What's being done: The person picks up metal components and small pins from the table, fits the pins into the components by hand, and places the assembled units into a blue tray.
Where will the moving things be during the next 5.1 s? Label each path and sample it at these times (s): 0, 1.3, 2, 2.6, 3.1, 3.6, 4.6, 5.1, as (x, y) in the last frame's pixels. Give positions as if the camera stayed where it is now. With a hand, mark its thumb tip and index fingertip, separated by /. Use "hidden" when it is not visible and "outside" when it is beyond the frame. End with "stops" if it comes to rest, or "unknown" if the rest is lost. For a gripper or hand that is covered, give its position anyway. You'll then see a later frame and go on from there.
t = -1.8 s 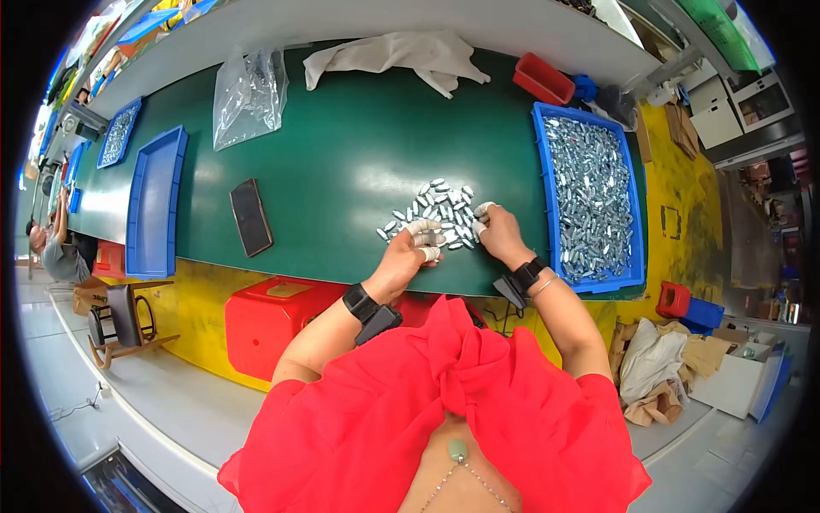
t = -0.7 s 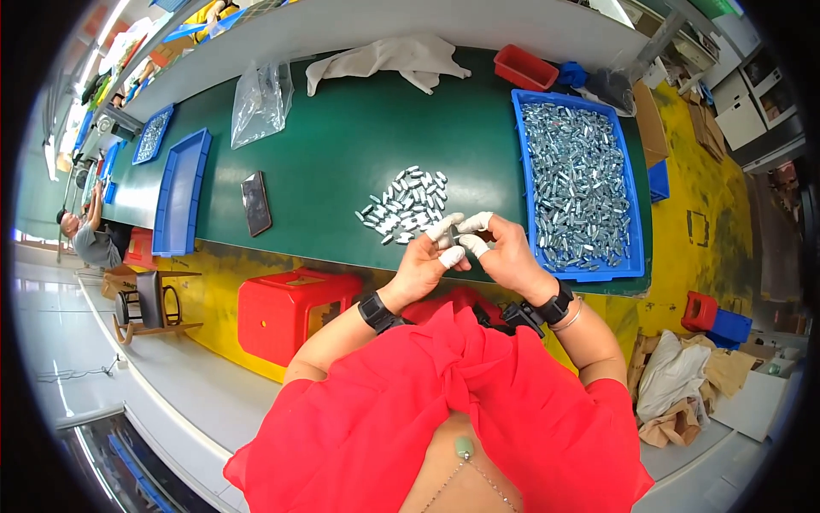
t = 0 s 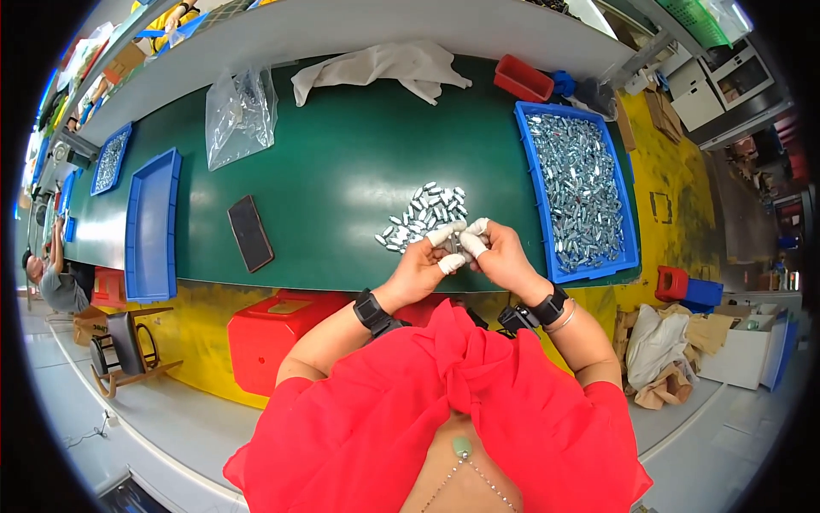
small flat gray metal piece: (454, 242) hidden (484, 243) (496, 247) hidden hidden (496, 256) hidden
small silver component: hidden (481, 231) (490, 245) (500, 247) hidden hidden hidden hidden
small silver component: hidden hidden hidden hidden hidden (469, 209) (501, 259) hidden
left hand: (461, 260)/(467, 227) (438, 259)/(438, 242) (487, 255)/(491, 225) (501, 260)/(500, 227) (421, 229)/(430, 230) (422, 243)/(425, 232) (502, 269)/(501, 236) (428, 233)/(438, 234)
right hand: (465, 237)/(463, 241) (482, 233)/(484, 227) (495, 242)/(493, 237) (502, 247)/(498, 248) (531, 219)/(532, 216) (472, 211)/(473, 201) (513, 257)/(514, 251) (573, 216)/(578, 212)

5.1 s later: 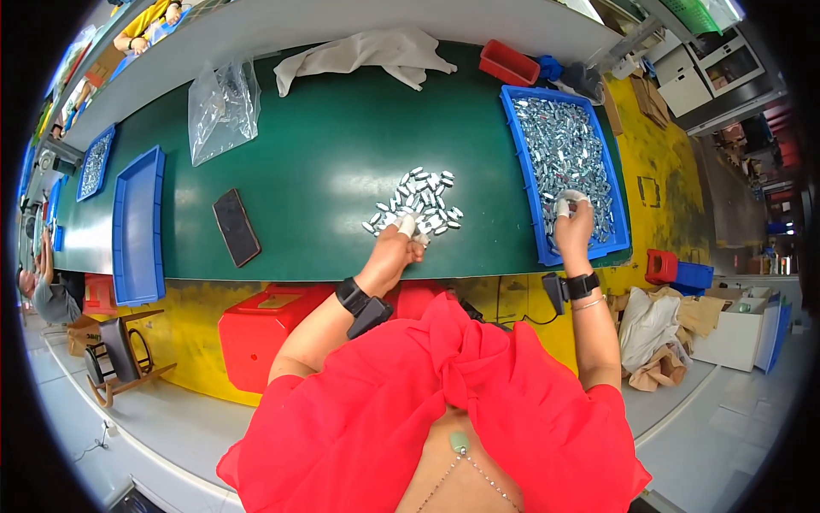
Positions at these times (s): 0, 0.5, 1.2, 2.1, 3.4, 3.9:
small flat gray metal piece: hidden hidden (488, 231) hidden (465, 238) (422, 229)
small silver component: hidden (463, 214) (492, 229) hidden hidden hidden
small silver component: hidden hidden hidden (453, 209) (472, 240) hidden
left hand: (417, 219)/(427, 220) (440, 231)/(445, 225) (496, 239)/(497, 215) (424, 230)/(427, 219) (471, 250)/(476, 223) (432, 230)/(428, 214)
right hand: (563, 198)/(567, 195) (467, 220)/(466, 212) (500, 230)/(499, 228) (455, 217)/(454, 206) (480, 238)/(476, 242) (475, 222)/(476, 212)

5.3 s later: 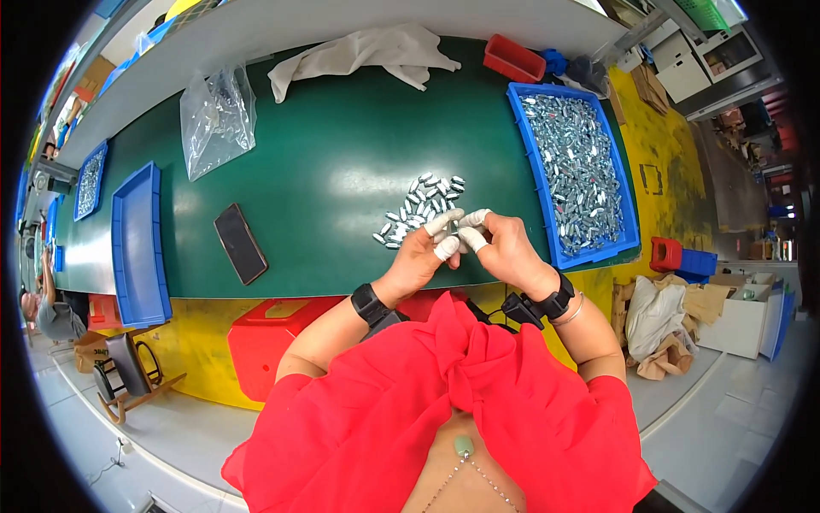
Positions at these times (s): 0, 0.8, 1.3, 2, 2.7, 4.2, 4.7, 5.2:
small flat gray metal piece: (452, 230) (426, 238) (411, 243) (480, 235) hidden (505, 236) hidden hidden
small silver component: hidden hidden (457, 214) (488, 238) hidden hidden hidden hidden
left hand: (457, 243)/(463, 214) (447, 245)/(441, 226) (427, 246)/(425, 226) (485, 245)/(490, 223) (461, 230)/(462, 220) (514, 249)/(508, 220) (451, 236)/(452, 221) (431, 238)/(430, 215)
right hand: (468, 232)/(465, 226) (575, 213)/(576, 207) (458, 220)/(459, 210) (498, 239)/(496, 233) (574, 210)/(575, 204) (517, 235)/(513, 233) (583, 209)/(585, 204) (460, 202)/(460, 195)

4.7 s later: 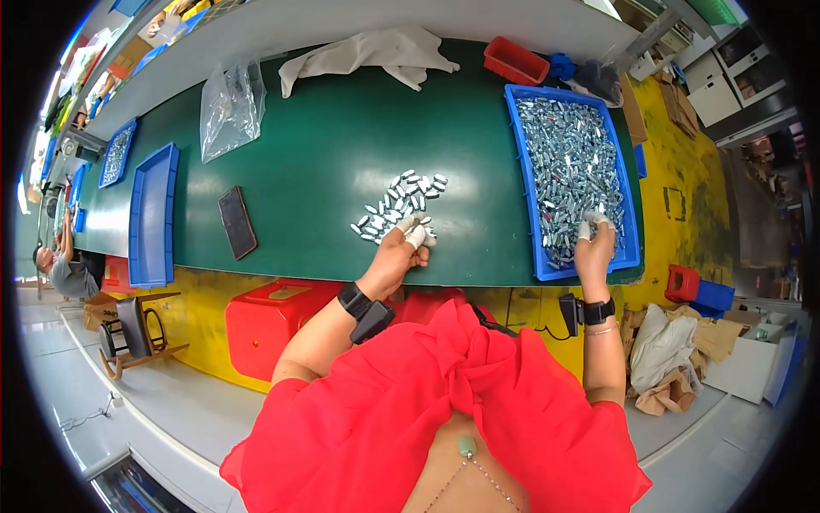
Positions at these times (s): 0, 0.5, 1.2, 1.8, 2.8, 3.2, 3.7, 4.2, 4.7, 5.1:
small flat gray metal piece: hidden hidden (481, 231) (469, 230) (477, 227) hidden hidden hidden (465, 237) (426, 233)
small silver component: hidden (441, 196) (488, 234) (474, 232) (483, 228) (491, 232) hidden hidden hidden hidden
small silver component: hidden hidden hidden hidden hidden hidden hidden (441, 193) (474, 237) (435, 234)
left hand: (425, 233)/(431, 219) (404, 233)/(410, 211) (481, 236)/(492, 224) (474, 246)/(475, 209) (480, 237)/(482, 209) (479, 224)/(485, 240) (399, 219)/(405, 207) (411, 227)/(420, 214) (461, 239)/(476, 227) (429, 245)/(437, 216)
right hand: (572, 218)/(576, 213) (446, 202)/(447, 196) (497, 234)/(494, 223) (479, 222)/(482, 226) (491, 218)/(489, 236) (498, 232)/(498, 224) (483, 188)/(486, 180) (447, 200)/(448, 189) (480, 241)/(478, 228) (443, 237)/(440, 225)

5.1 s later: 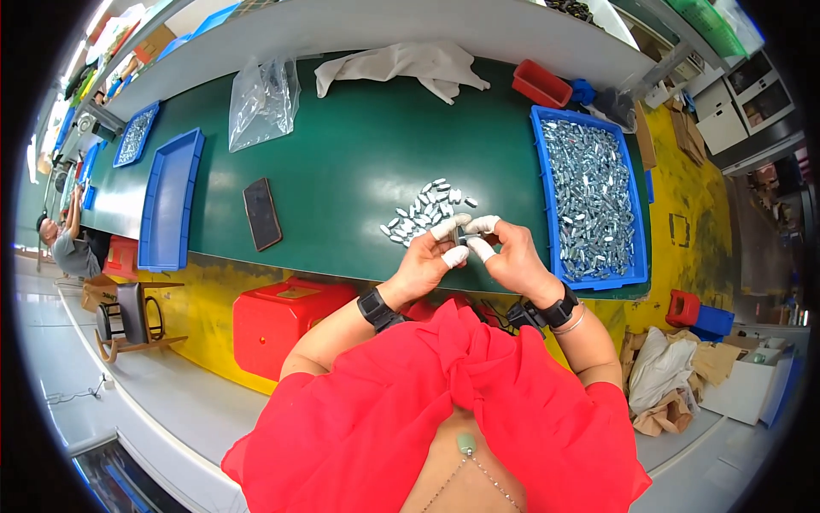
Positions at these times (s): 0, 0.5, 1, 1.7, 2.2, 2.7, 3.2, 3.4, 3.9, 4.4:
small flat gray metal piece: (459, 235) (449, 229) (487, 247) (452, 228) (453, 229) (440, 236) (428, 242) (436, 241) (457, 239) hidden
small silver component: (468, 236) (457, 232) (492, 246) hidden hidden hidden hidden hidden hidden hidden
small silver component: hidden hidden hidden hidden hidden hidden (472, 201) (461, 204) (464, 241) (497, 247)
left hand: (462, 245)/(469, 220) (456, 245)/(462, 210) (497, 263)/(496, 223) (456, 245)/(461, 208) (459, 245)/(466, 210) (464, 237)/(473, 230) (447, 246)/(445, 226) (430, 235)/(436, 223) (461, 244)/(472, 229) (499, 260)/(499, 229)
right hand: (476, 239)/(473, 228) (466, 234)/(464, 227) (498, 241)/(496, 244) (459, 218)/(471, 241) (471, 229)/(471, 224) (544, 239)/(546, 236) (478, 202)/(479, 195) (463, 209)/(463, 204) (471, 242)/(468, 235) (503, 245)/(499, 241)

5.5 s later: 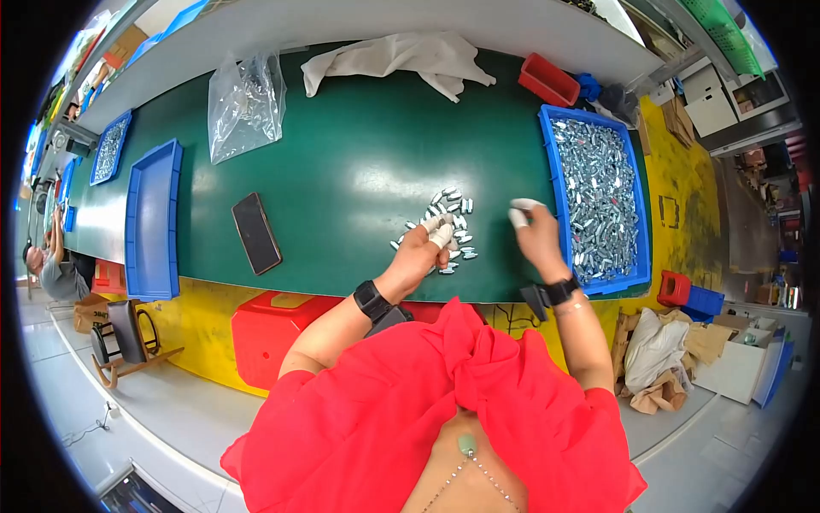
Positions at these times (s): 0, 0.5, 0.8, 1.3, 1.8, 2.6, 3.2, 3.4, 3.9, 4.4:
small flat gray metal piece: hidden hidden hidden (506, 257) (502, 264) (496, 274) (479, 271) (466, 261) (458, 260) (494, 258)
small silver component: hidden (486, 216) (506, 249) (512, 258) hidden hidden (491, 277) (478, 263) (465, 262) (500, 259)
left hand: (448, 226)/(455, 220) (458, 234)/(466, 229) (497, 246)/(511, 240) (513, 269)/(515, 241) (483, 255)/(493, 230) (503, 292)/(507, 252) (490, 286)/(488, 247) (473, 275)/(475, 237) (461, 274)/(471, 240) (500, 278)/(506, 233)
right hand: (519, 211)/(520, 202) (487, 221)/(487, 209) (517, 252)/(512, 241) (522, 260)/(517, 250) (494, 246)/(491, 240) (510, 275)/(513, 283) (500, 279)/(499, 275) (484, 271)/(480, 260) (475, 267)/(474, 262) (509, 251)/(509, 270)

